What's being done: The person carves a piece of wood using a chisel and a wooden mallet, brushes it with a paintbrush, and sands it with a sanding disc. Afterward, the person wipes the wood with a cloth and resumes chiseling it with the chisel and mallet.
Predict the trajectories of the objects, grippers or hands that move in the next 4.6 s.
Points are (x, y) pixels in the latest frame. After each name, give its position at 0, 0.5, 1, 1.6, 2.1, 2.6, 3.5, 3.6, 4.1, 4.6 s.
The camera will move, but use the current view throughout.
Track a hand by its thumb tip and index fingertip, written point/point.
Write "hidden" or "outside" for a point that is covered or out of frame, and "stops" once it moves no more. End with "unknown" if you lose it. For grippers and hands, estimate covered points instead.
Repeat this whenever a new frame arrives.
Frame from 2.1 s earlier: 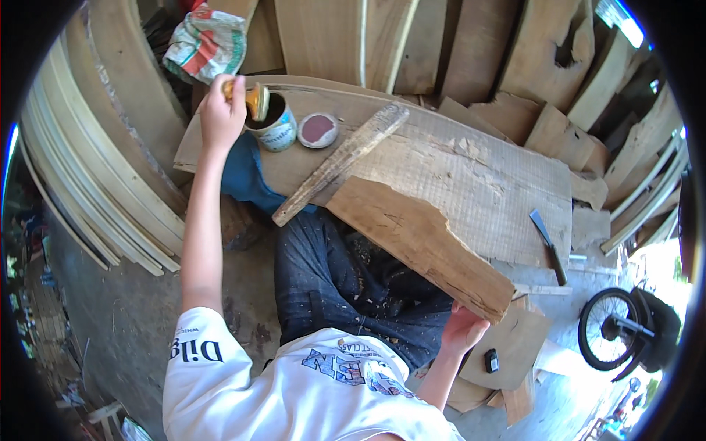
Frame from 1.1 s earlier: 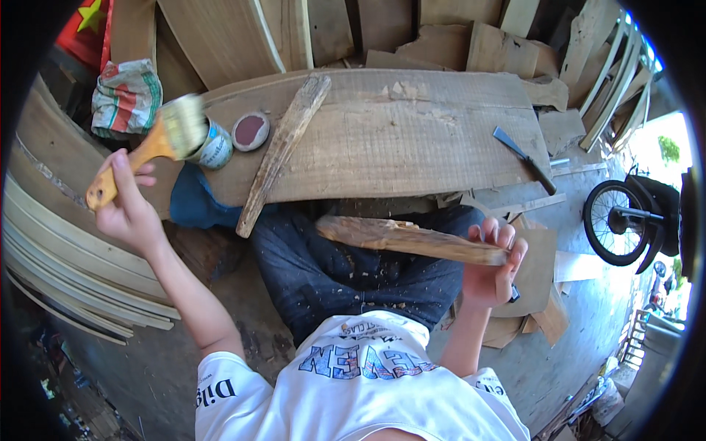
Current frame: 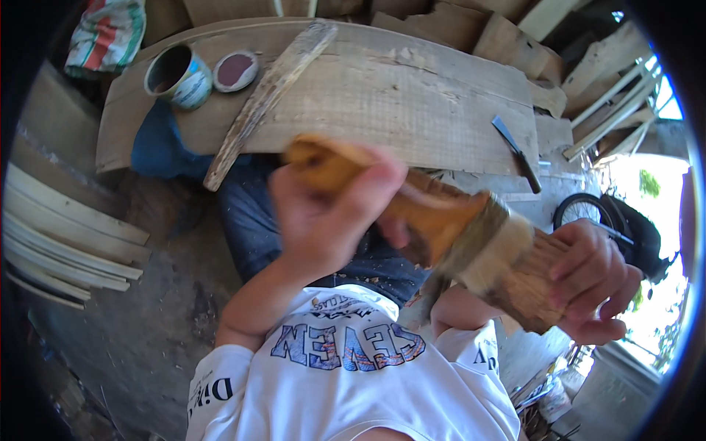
yellow-handled paintbrush: (419, 212) (398, 181) (398, 205) (373, 201) (271, 210) (368, 208) (363, 187) (374, 161) (354, 176) (357, 156)
rough carved wood block: (496, 259) (474, 187) (461, 189) (440, 221) (471, 191) (478, 207) (490, 179) (492, 176) (468, 123) (486, 132)
left hand: (385, 168)/(391, 167) (333, 165)/(353, 158) (357, 181)/(365, 177) (439, 234)/(448, 203) (319, 244)/(315, 221) (153, 232)/(312, 178) (405, 218)/(376, 158) (392, 201)/(380, 148) (358, 153)/(347, 162) (346, 171)/(331, 163)
right hand: (611, 345)/(603, 315) (637, 261)/(610, 251) (636, 270)/(612, 253) (569, 387)/(555, 332) (633, 279)/(605, 257) (625, 311)/(601, 274) (646, 206)/(621, 222) (651, 205)/(613, 207) (624, 72)/(611, 109) (630, 79)/(618, 115)

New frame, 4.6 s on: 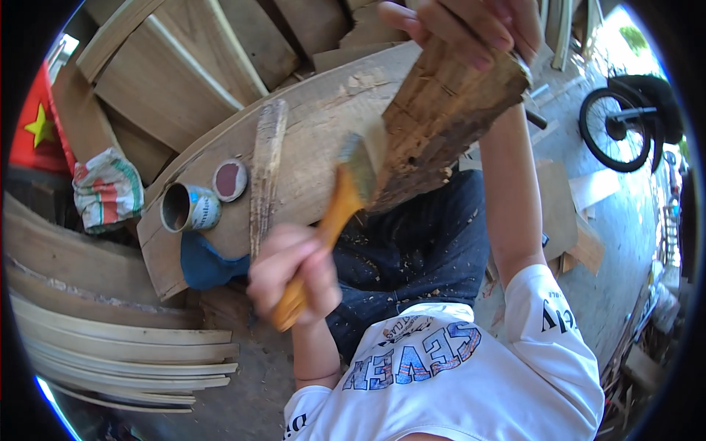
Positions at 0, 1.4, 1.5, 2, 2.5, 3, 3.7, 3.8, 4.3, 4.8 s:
yellow-handled paintbrush: (334, 220) (212, 289) (246, 264) (354, 227) (400, 180) (348, 240) (157, 236) (169, 227) stops
rough carved wood block: (441, 121) (382, 138) stops
left hand: (315, 251)/(304, 249) (188, 314)/(193, 306) (226, 272)/(229, 272) (330, 217)/(333, 221) (382, 177)/(384, 185) (292, 240)/(296, 245) (145, 249)/(147, 247) (159, 264)/(161, 262) (286, 237)/(258, 228) (229, 193)/(219, 175)
right hand: outside/(523, 19) (441, 206)/(450, 190) (440, 203)/(447, 193) (440, 201)/(445, 200) (444, 198)/(447, 199) (488, 218)/(496, 214) (464, 207)/(495, 193) (466, 208)/(497, 193) (455, 209)/(472, 188) (374, 265)/(369, 257)

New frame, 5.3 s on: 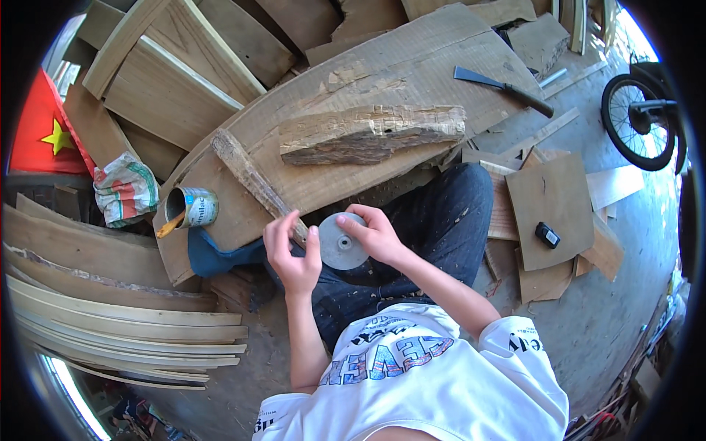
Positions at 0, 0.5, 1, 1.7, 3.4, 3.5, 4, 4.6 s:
rough carved wood block: (372, 135) (375, 132) (378, 133) (353, 132) (341, 128) (333, 131) (330, 135) (342, 150)
round sanding disc: (343, 241) (304, 134) (316, 115) (306, 134) (274, 116) (254, 119) (281, 166) (281, 177)
left hand: (314, 227)/(300, 212) (304, 130)/(300, 134) (319, 109)/(316, 114) (310, 131)/(305, 134) (288, 120)/(288, 127) (269, 117)/(270, 124) (292, 163)/(287, 163) (210, 253)/(209, 256)
right hand: (337, 219)/(340, 228) (417, 106)/(422, 106) (421, 102)/(423, 104) (404, 108)/(405, 106) (357, 152)/(386, 123) (354, 152)/(382, 123) (363, 153)/(383, 125) (415, 198)/(412, 199)

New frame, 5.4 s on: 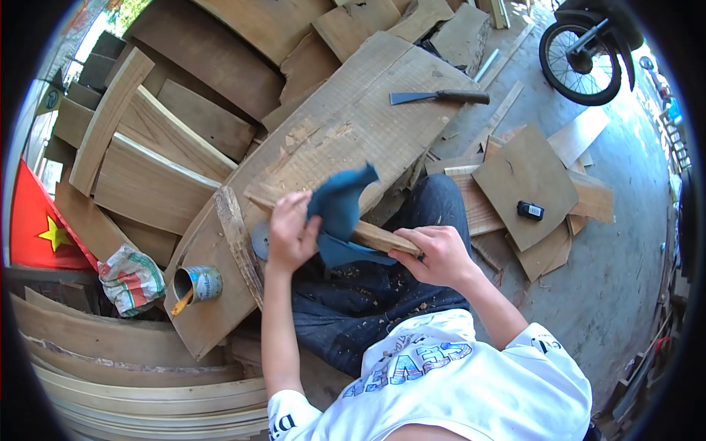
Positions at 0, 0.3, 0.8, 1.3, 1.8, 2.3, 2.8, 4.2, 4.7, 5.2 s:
rough carved wood block: (342, 228) (324, 223) (319, 247) (374, 213) (295, 193) stops
long wooden mallet stick: (240, 251) (240, 251) (240, 251) (240, 251) (240, 251) (251, 258) (259, 253) stops
blue cloth: (342, 215) (336, 228) (335, 220) (248, 217) (191, 369) (198, 318) stops
dark-handled chisel: (439, 96) (439, 96) (439, 96) (439, 96) (439, 96) (439, 96) (439, 96) (439, 96) (451, 106) (395, 159)
left hand: (325, 218)/(320, 198) (390, 258)/(381, 229) (325, 223)/(311, 207) (217, 211)/(222, 218) (173, 388)/(174, 381) (288, 305)/(273, 303) (358, 327)/(352, 328) (275, 305)/(277, 306) (310, 311)/(311, 309) (290, 301)/(284, 295)
right hand: (394, 256)/(399, 240) (391, 265)/(404, 256) (368, 268)/(374, 256) (455, 196)/(454, 203) (375, 229)/(371, 246) (367, 262)/(370, 253) (348, 273)/(349, 248) (416, 149)/(417, 145) (450, 112)/(463, 110) (383, 146)/(380, 129)

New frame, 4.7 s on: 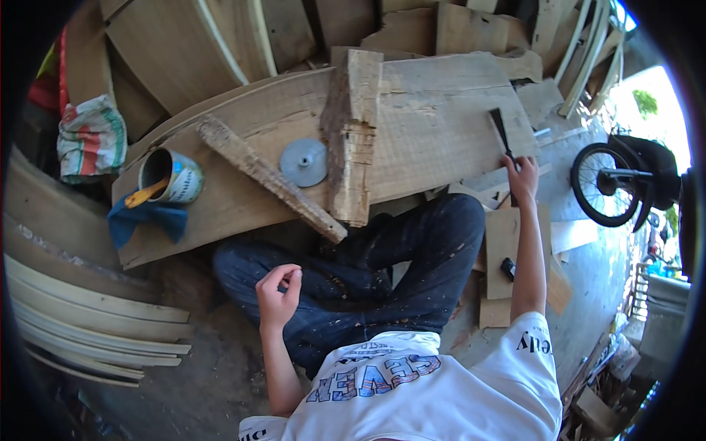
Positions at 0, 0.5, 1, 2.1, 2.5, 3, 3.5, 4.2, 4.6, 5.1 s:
long wooden mallet stick: (270, 179) (270, 179) (270, 179) (250, 171) hidden (271, 163) (120, 60) (193, 95) hidden (235, 109)
dark-handled chisel: (509, 152) (467, 169) (430, 146) (376, 87) (373, 81) (413, 80) (388, 77) (374, 76) (366, 77) (356, 68)
left hand: (296, 270)/(296, 267) (281, 250)/(277, 239) (277, 266)/(273, 258) (277, 239)/(270, 241) (76, 283)/(121, 215) (212, 260)/(243, 280) (141, 251)/(169, 227) (180, 245)/(174, 230) (65, 382)/(103, 323) (216, 225)/(213, 238)
right hand: (507, 157)/(516, 162) (477, 154)/(471, 135) (409, 140)/(402, 132) (343, 77)/(365, 88) (337, 68)/(357, 77) (392, 57)/(405, 71) (355, 63)/(369, 77) (342, 71)/(357, 81) (334, 71)/(349, 80) (325, 59)/(339, 64)

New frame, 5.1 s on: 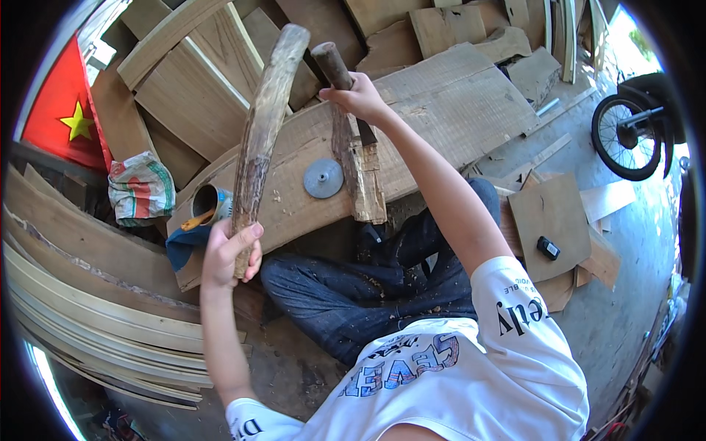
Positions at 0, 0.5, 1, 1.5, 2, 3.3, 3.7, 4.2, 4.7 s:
long wooden mallet stick: (259, 143) (285, 201) (288, 199) (286, 201) (290, 199) (273, 162) (316, 84) (20, 194) (40, 163)
dark-handled chisel: (349, 95) (361, 102) (405, 165) (413, 164) (422, 173) (389, 106) (367, 111) (369, 104) (368, 112)
left hand: (255, 224)/(255, 235) (303, 259)/(297, 266) (310, 254)/(305, 256) (311, 253)/(308, 256) (301, 260)/(297, 261) (280, 218)/(249, 195) (275, 188)/(240, 119) (113, 284)/(57, 213) (96, 247)/(38, 189)
right hand: (322, 94)/(335, 95) (338, 101)/(353, 102) (391, 170)/(381, 155) (404, 171)/(395, 163) (406, 181)/(400, 171) (357, 107)/(374, 116) (338, 110)/(352, 114) (345, 103)/(358, 110) (341, 113)/(359, 119)

